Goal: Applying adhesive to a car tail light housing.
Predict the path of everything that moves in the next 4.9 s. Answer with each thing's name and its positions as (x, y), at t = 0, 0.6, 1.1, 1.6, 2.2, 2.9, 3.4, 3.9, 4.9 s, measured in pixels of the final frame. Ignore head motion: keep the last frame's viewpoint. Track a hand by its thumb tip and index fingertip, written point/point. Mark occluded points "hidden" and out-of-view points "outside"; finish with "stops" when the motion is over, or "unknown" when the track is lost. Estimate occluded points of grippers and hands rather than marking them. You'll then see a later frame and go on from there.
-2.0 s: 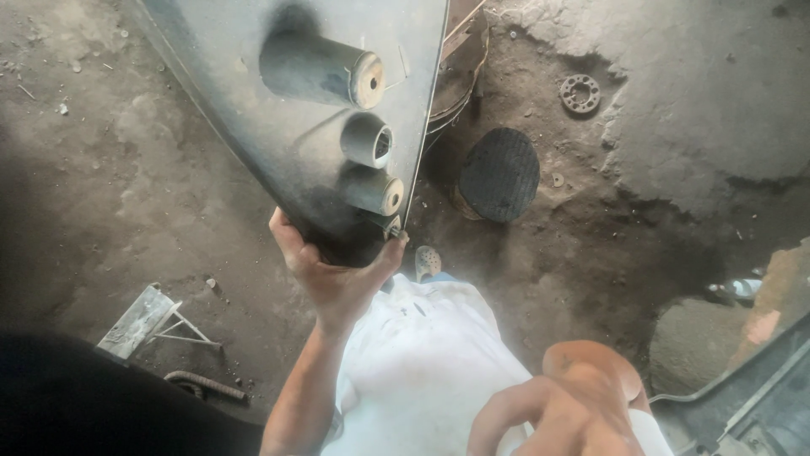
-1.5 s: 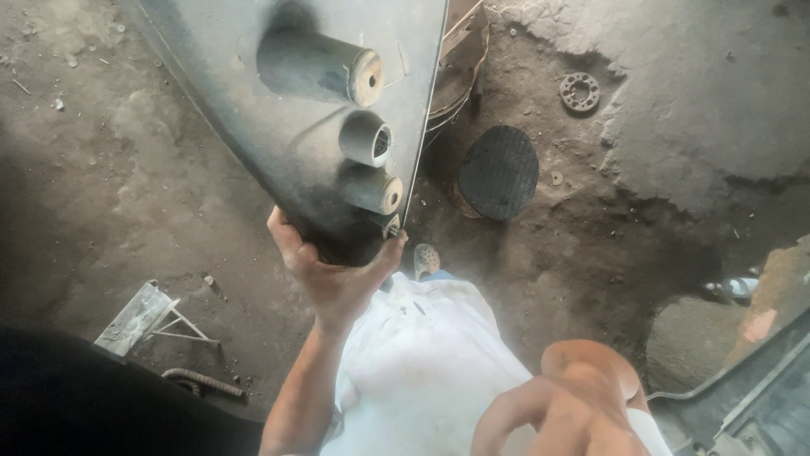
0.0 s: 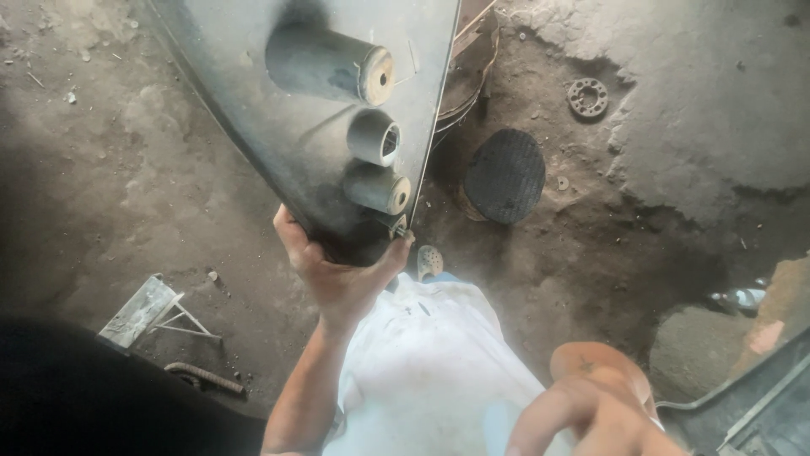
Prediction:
dark grey tail light housing: (332, 101) (330, 104) (329, 103) (298, 98) (280, 103) (319, 118) (321, 116) (319, 111) (333, 106)
small white glue bottle: hidden (511, 426) (510, 387) (480, 238) (487, 219) (443, 232) (443, 229) (466, 219) (448, 236)
left hand: (404, 240)/(318, 194) (401, 243)/(315, 198) (403, 243)/(315, 200) (390, 239)/(300, 201) (385, 239)/(293, 199) (401, 240)/(300, 202) (401, 240)/(303, 202) (398, 242)/(300, 196) (397, 245)/(305, 189)

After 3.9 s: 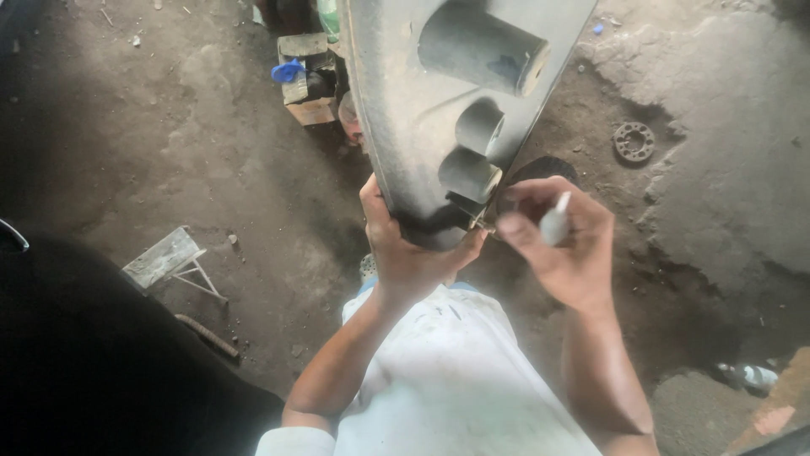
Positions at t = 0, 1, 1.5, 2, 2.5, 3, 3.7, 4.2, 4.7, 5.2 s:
dark grey tail light housing: (445, 86) (461, 85) (459, 79) (453, 80) (454, 81) (460, 87) stops
small white glue bottle: (554, 224) (536, 236) (536, 229) (590, 185) (587, 174) (555, 150) (536, 160) (533, 165) stops
left hand: (483, 231)/(402, 165) (482, 234)/(410, 159) (479, 230)/(408, 153) (475, 219)/(397, 140) (485, 205)/(413, 124) (495, 199)/(419, 120) stops
right hand: (503, 225)/(513, 203) (473, 224)/(509, 216) (471, 221)/(508, 206) (604, 170)/(620, 161) (588, 203)/(605, 164) (546, 168)/(581, 126) (524, 178)/(557, 135) (520, 181)/(556, 140) (518, 183)/(549, 144) (520, 181)/(548, 142)

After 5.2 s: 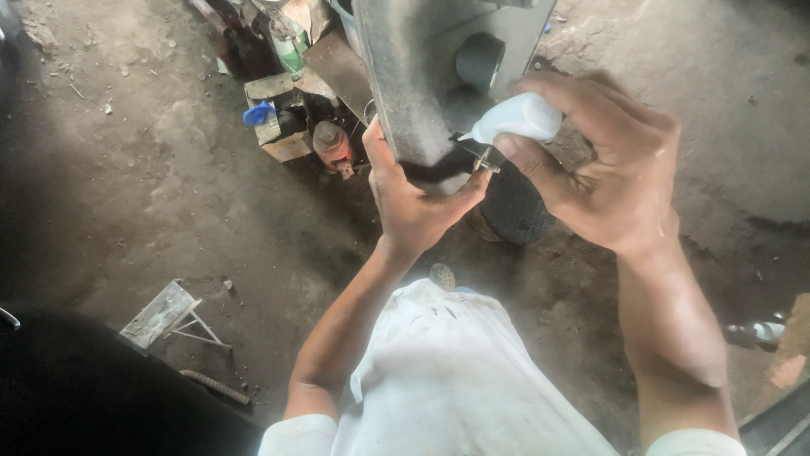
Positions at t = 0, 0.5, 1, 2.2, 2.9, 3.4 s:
dark grey tail light housing: (442, 67) (443, 67) (445, 68) (436, 46) (406, 0) outside
small white glue bottle: (518, 120) (513, 122) (511, 124) (698, 117) (615, 202) (603, 225)
left hand: (489, 170)/(404, 107) (490, 173)/(405, 109) (490, 172)/(406, 109) (482, 179)/(400, 121) (465, 187)/(386, 130) (464, 190)/(385, 137)
right hand: (508, 134)/(527, 92) (499, 138)/(515, 103) (501, 137)/(514, 100) (685, 147)/(713, 126) (642, 177)/(615, 177) (632, 228)/(612, 216)

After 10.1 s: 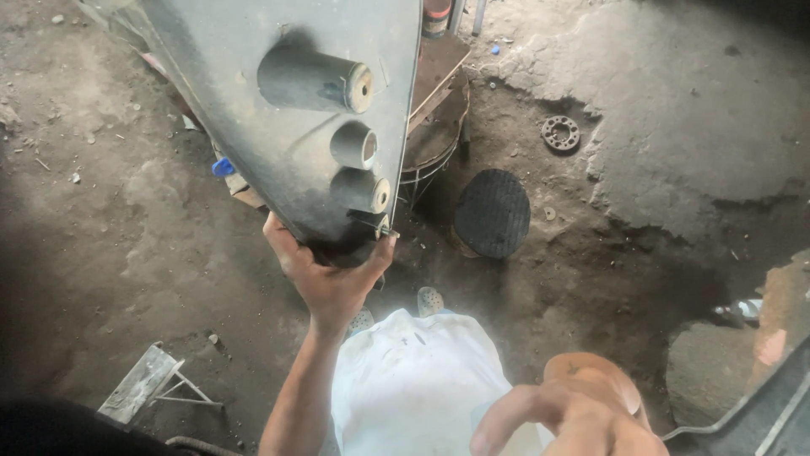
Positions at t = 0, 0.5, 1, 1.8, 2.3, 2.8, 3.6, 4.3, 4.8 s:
dark grey tail light housing: (297, 95) (298, 94) (292, 82) (283, 71) (276, 55) (272, 59) (278, 60) (276, 57) (274, 66)
small white glue bottle: (482, 421) (518, 202) (545, 196) (595, 274) hidden hidden (571, 235) (559, 214) (558, 217)
right hand: outside (547, 183)/(537, 173) (579, 172)/(571, 162) (579, 268)/(572, 276) (556, 371)/(545, 392) (616, 413)/(611, 423) (534, 265)/(540, 215) (532, 249)/(590, 104) (544, 257)/(574, 108)

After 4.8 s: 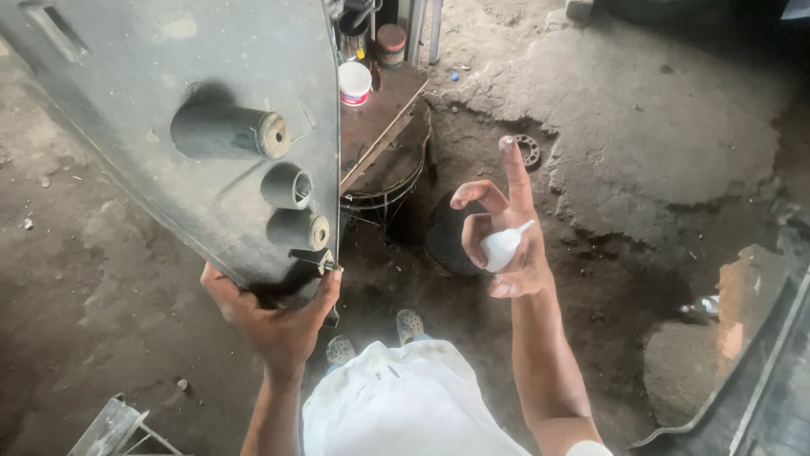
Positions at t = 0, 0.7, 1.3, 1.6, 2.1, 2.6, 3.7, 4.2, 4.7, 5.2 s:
dark grey tail light housing: (205, 117) (189, 132) (101, 168) (52, 207) outside outside (26, 305) (10, 234) (6, 146) (2, 106)
small white glue bottle: (502, 247) (514, 225) (523, 206) (514, 194) (469, 191) (448, 200) (479, 233) (490, 226) (438, 189) (338, 172)
left hand: (338, 277)/(240, 250) (328, 276)/(230, 258) (287, 281)/(180, 282) (262, 291)/(153, 308) (212, 322)/(103, 357) (153, 344)/(21, 386) (158, 349)/(7, 372) (167, 312)/(22, 319) (179, 239)/(54, 238) (138, 162)/(27, 191)
right hand: (491, 288)/(510, 140) (487, 247)/(515, 146) (501, 219)/(529, 148) (495, 210)/(517, 142) (451, 206)/(467, 141) (431, 212)/(451, 154) (455, 241)/(507, 185) (458, 230)/(516, 179) (414, 200)/(447, 153) (331, 179)/(336, 147)

